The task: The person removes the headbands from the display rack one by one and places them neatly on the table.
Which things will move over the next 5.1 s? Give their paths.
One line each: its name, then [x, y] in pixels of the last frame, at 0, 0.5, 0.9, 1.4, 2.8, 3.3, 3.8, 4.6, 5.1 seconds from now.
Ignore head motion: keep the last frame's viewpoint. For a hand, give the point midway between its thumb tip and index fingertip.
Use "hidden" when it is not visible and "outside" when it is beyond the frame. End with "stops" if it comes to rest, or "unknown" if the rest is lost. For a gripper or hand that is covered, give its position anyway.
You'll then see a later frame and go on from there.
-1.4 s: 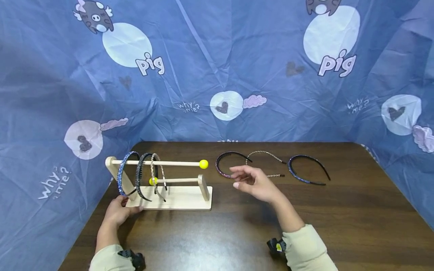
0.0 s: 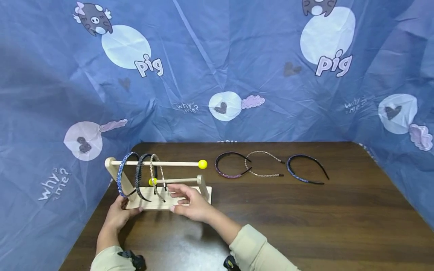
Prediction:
gold braided headband: [151, 164] [151, 164] [151, 165] [165, 154] [202, 140] [206, 146] [208, 160] [212, 188] [213, 190]
right hand: [170, 193] [159, 188] [158, 188] [163, 186] [201, 170] [208, 176] [214, 189] [224, 208] [227, 208]

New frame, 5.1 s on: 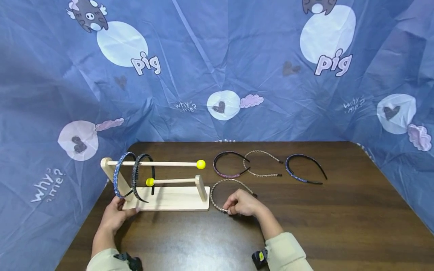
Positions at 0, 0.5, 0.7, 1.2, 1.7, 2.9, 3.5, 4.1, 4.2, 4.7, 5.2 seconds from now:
black beaded headband: [134, 169] [134, 169] [134, 169] [134, 169] [134, 169] [134, 169] [142, 168] [167, 158] [171, 157] [189, 152] [205, 150]
right hand: [226, 208] [218, 206] [211, 201] [189, 201] [165, 193] [140, 192] [150, 189] [169, 183] [172, 182] [186, 177] [203, 176]

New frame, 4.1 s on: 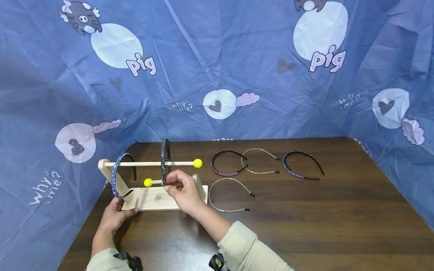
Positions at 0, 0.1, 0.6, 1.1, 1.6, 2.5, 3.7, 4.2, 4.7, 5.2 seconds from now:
black beaded headband: [164, 158] [169, 157] [186, 152] [201, 149] [219, 147] [240, 152] [255, 179] [256, 191] stops
right hand: [166, 182] [169, 181] [183, 176] [200, 175] [219, 174] [246, 178] [271, 197] [272, 205] stops

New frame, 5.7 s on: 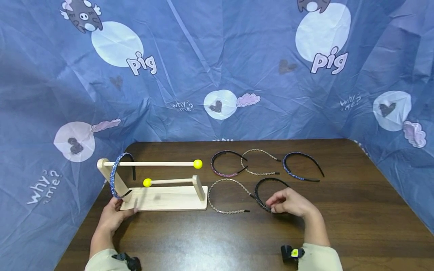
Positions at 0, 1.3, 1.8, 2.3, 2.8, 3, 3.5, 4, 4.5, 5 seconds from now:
blue sparkly headband: [113, 172] [113, 172] [113, 172] [113, 172] [113, 172] [113, 172] [113, 172] [119, 173] [127, 167] [131, 167]
right hand: [265, 203] [205, 190] [184, 190] [162, 185] [142, 184] [136, 184] [123, 186] [124, 185] [131, 181] [134, 181]

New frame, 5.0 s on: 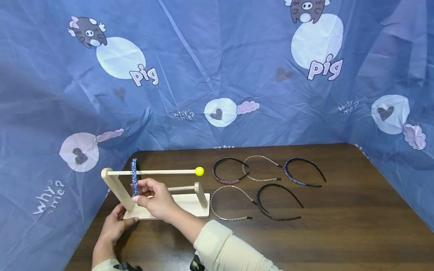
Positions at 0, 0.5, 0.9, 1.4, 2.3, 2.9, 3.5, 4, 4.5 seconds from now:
blue sparkly headband: [134, 175] [147, 170] [161, 166] [177, 161] [200, 155] [228, 154] [256, 161] [277, 169] [295, 174]
right hand: [137, 190] [149, 184] [160, 179] [177, 176] [200, 172] [224, 170] [250, 169] [270, 176] [291, 184]

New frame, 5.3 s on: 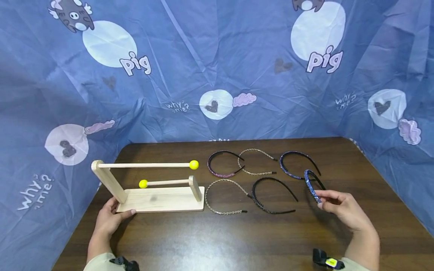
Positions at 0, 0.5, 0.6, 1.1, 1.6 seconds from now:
blue sparkly headband: [309, 184] [307, 190] [305, 191] [299, 191] [298, 188]
right hand: [309, 195] [309, 199] [308, 200] [302, 203] [301, 200]

